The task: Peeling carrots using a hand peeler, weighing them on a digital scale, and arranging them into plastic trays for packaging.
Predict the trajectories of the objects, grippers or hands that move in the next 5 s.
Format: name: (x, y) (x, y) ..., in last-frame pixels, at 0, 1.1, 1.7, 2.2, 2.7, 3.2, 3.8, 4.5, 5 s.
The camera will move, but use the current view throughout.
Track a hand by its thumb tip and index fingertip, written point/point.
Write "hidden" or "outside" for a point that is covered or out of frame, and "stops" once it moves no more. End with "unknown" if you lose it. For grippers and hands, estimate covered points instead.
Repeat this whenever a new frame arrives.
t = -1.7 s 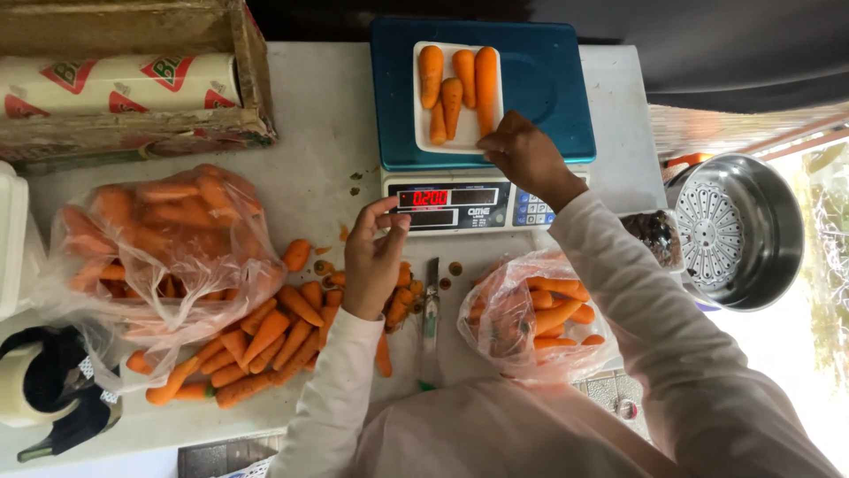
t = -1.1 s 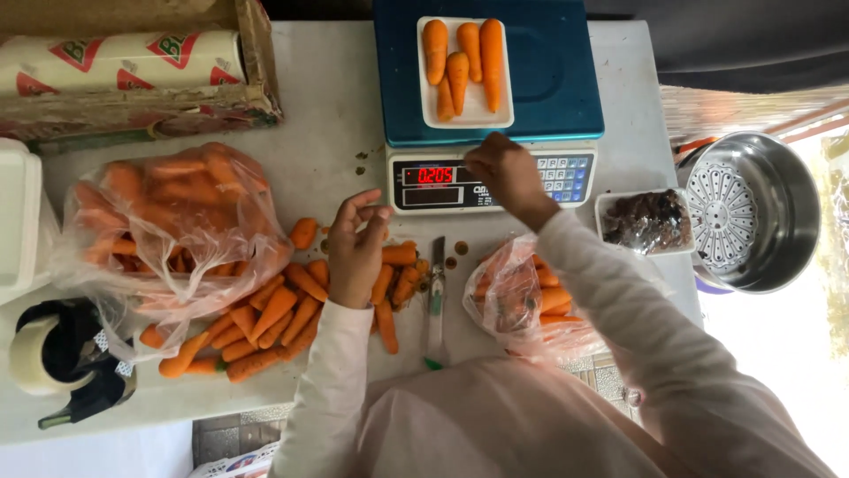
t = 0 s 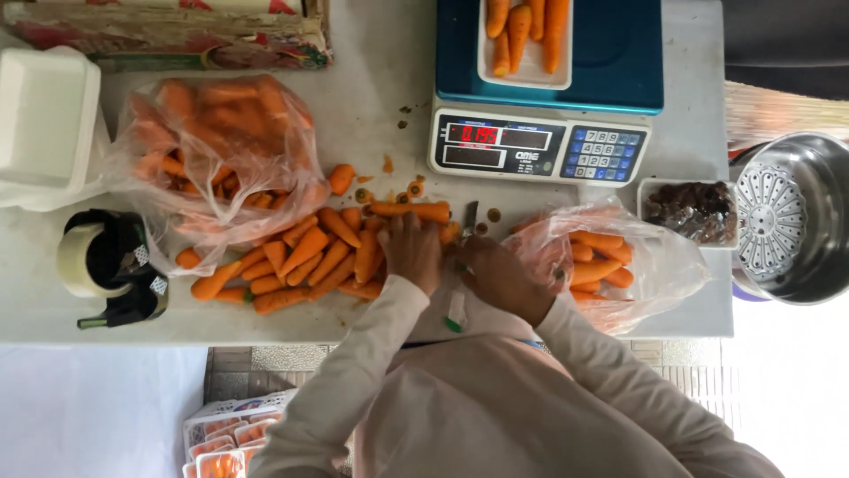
white foam tray: (525, 37) (525, 37) (525, 37) (525, 37) (525, 37) (525, 37) (552, 30) (675, 84) (687, 72)
long carrot: (554, 29) (554, 29) (554, 29) (554, 29) (554, 29) (554, 29) (589, 16) (703, 79) (712, 70)
short carrot: hidden hidden hidden (535, 56) (535, 56) (535, 56) (566, 55) (683, 102) hidden
left hand: (428, 253)/(430, 241) (542, 48)/(534, 32) (536, 64)/(531, 55) outside outside outside (513, 46)/(509, 33) (633, 63)/(640, 37) (348, 166)/(357, 148)
right hand: (462, 272)/(449, 256) (570, 59)/(572, 49) (550, 61)/(552, 48) (612, 34)/(602, 25) (626, 18)/(613, 10) (615, 20)/(603, 13) (599, 49)/(593, 44) (713, 98)/(711, 95) (738, 29)/(736, 16)

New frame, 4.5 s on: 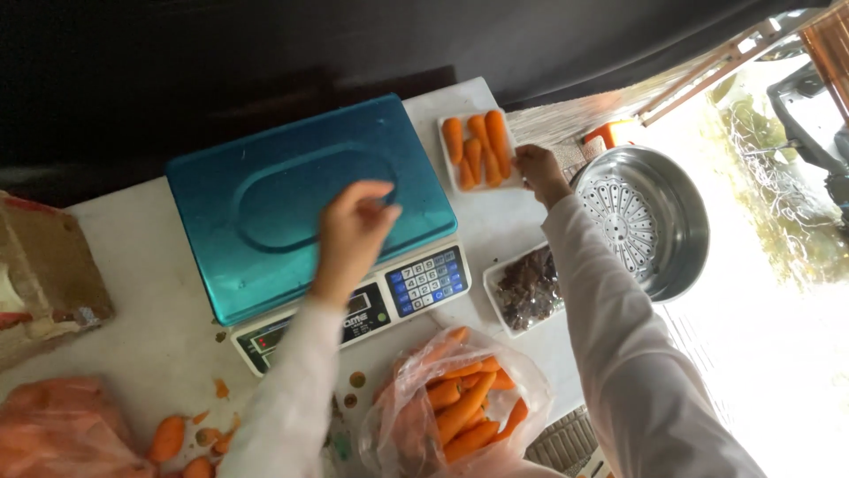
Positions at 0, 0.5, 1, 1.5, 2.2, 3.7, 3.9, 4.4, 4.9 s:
white foam tray: (480, 151) (466, 168) hidden hidden (465, 160) stops
white foam tray: outside outside outside outside outside (297, 195) stops
green-handled knife: (341, 438) (341, 438) (341, 438) (341, 438) (341, 438) (339, 424) (328, 435) outside outside
long thick carrot: (273, 413) (273, 413) (273, 413) (273, 413) (273, 413) (217, 411) (199, 449) outside (230, 477)
long carrot: (499, 142) (486, 161) hidden hidden (483, 150) stops
left hand: (396, 212)/(389, 189) outside/(124, 461) outside outside outside (222, 392)/(221, 366) (156, 437)/(229, 393) (265, 473)/(239, 452) (263, 466)/(240, 454)
right hand: (513, 157)/(512, 152) (479, 133)/(472, 123) (251, 474)/(271, 467) outside (251, 422)/(242, 416) (317, 396)/(325, 356) (313, 418)/(314, 371) outside/(243, 456) outside/(241, 458)

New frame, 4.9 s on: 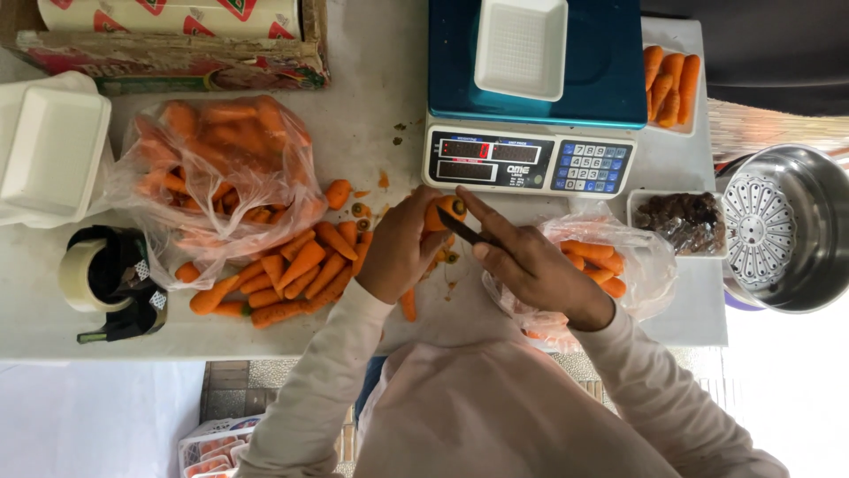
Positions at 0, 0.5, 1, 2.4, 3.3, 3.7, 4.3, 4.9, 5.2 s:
green-handled knife: (488, 248) (487, 236) (494, 234) (465, 276) stops
long thick carrot: (436, 216) (441, 214) (442, 222) (553, 53) (552, 29) (555, 32) (554, 40) stops
left hand: (455, 227)/(447, 204) (457, 219)/(451, 202) (465, 229)/(461, 220) (522, 28)/(493, 27) (508, 29)/(485, 14) (562, 36)/(541, 32) (562, 42)/(540, 36) (484, 30)/(464, 41) (354, 219)/(350, 217)
right hand: (482, 250)/(464, 196) (484, 235)/(463, 191) (483, 235)/(456, 191) (556, 85)/(553, 86) (566, 46)/(558, 49) (581, 69)/(581, 64) (571, 82)/(564, 74) (567, 77)/(585, 74) (424, 245)/(405, 232)

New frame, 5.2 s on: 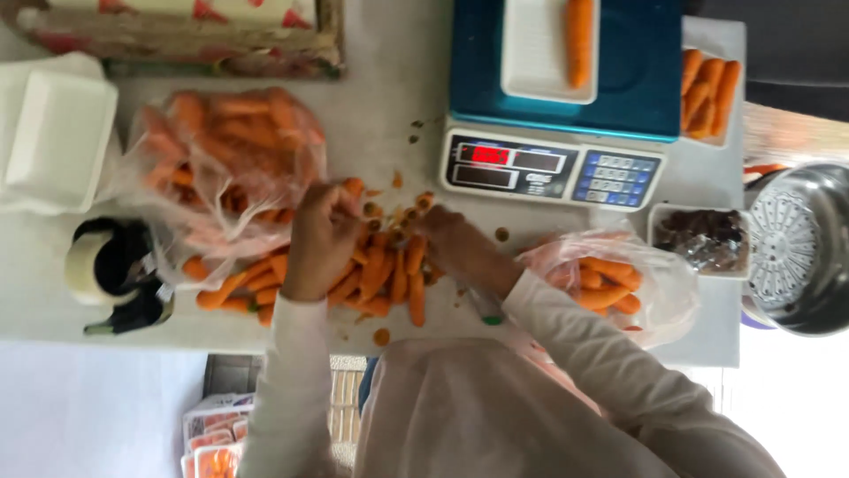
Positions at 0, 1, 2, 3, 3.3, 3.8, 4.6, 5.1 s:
slim tapered carrot: hidden hidden hidden hidden hidden (488, 128) (558, 19) outside
stubby carrot with yellow end: hidden (282, 263) (296, 288) (338, 323) (331, 326) (451, 133) (548, 11) (575, 39)
short thick carrot: hidden hidden (357, 223) (413, 227) (428, 219) (520, 153) (591, 76) (602, 65)
small thin carrot: hidden hidden hidden hidden (424, 261) (498, 195) (570, 119) (573, 110)
left hand: (356, 215)/(352, 213) (297, 268)/(288, 258) (315, 285)/(293, 272) (340, 328)/(337, 310) (338, 321)/(326, 308) (501, 129)/(477, 139) (568, 24)/(548, 22) (564, 54)/(601, 24)
right hand: (427, 242)/(408, 228) (363, 253)/(358, 229) (358, 243)/(362, 214) (402, 249)/(399, 232) (410, 241)/(412, 228) (495, 164)/(499, 157) (582, 95)/(593, 77) (588, 83)/(599, 69)

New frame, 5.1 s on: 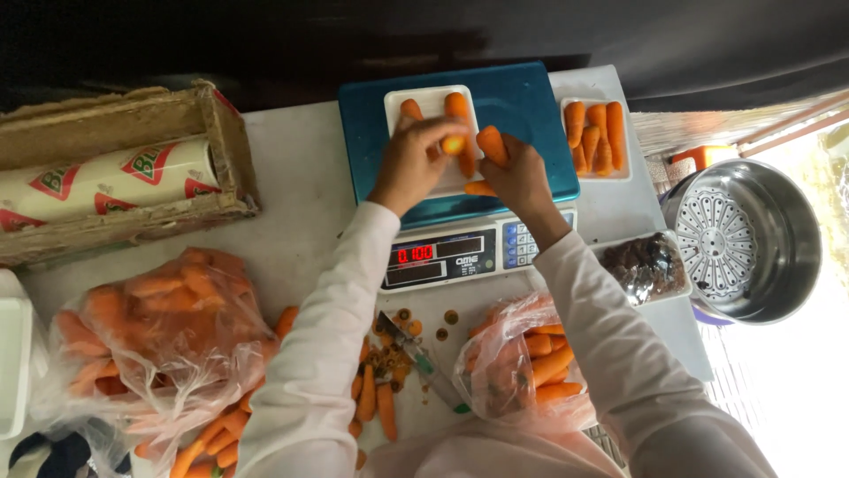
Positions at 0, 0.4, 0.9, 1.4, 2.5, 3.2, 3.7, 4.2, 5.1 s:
slim tapered carrot: (414, 117) (414, 117) (435, 113) (437, 122) stops
stubby carrot with yellow end: (452, 143) (455, 165) (455, 165) (455, 165) (455, 165) (455, 165) (455, 165) (451, 149) hidden
short thick carrot: (492, 146) (495, 150) (479, 148) (496, 135) (418, 90) (418, 110) (415, 110) stops
small thin carrot: (480, 189) (484, 190) (478, 189) (488, 176) (488, 148) (438, 164) (450, 133) (431, 165) (425, 159)
left hand: (449, 156)/(469, 129) (435, 157)/(441, 139) (446, 121)/(426, 108) (442, 113)/(428, 112) (422, 87)/(405, 94) (422, 121)/(415, 121) (423, 116)/(410, 97) (421, 110)/(418, 98) (420, 112)/(415, 103)
right hand: (484, 165)/(492, 148) (486, 167)/(496, 147) (471, 168)/(483, 144) (482, 157)/(492, 136) (490, 136)/(495, 121) (432, 137)/(443, 122) (466, 125)/(473, 93) (429, 195)/(433, 168) (429, 179)/(429, 147)

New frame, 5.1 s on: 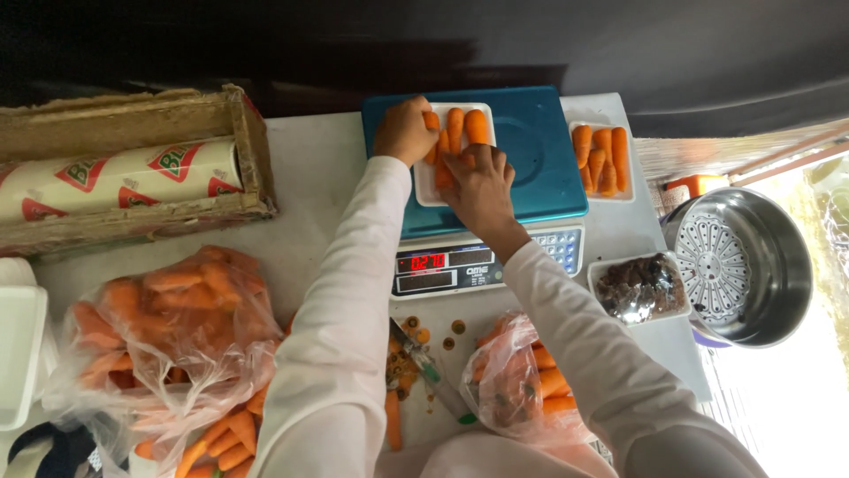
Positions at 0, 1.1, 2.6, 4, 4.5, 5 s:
short thick carrot: (430, 125) hidden (435, 155) (435, 155) (435, 155) hidden
smaller plastic bag of carrots: (527, 378) (527, 378) (527, 378) (556, 364) (547, 379) (553, 374)
left hand: (437, 126)/(432, 117) (448, 144)/(437, 143) (355, 117)/(315, 168) (547, 390)/(563, 371) outside (548, 411)/(545, 411)
right hand: (443, 189)/(444, 159) (477, 190)/(479, 155) (704, 225)/(703, 208) (574, 341)/(568, 322) (574, 384)/(552, 357) (582, 367)/(586, 345)

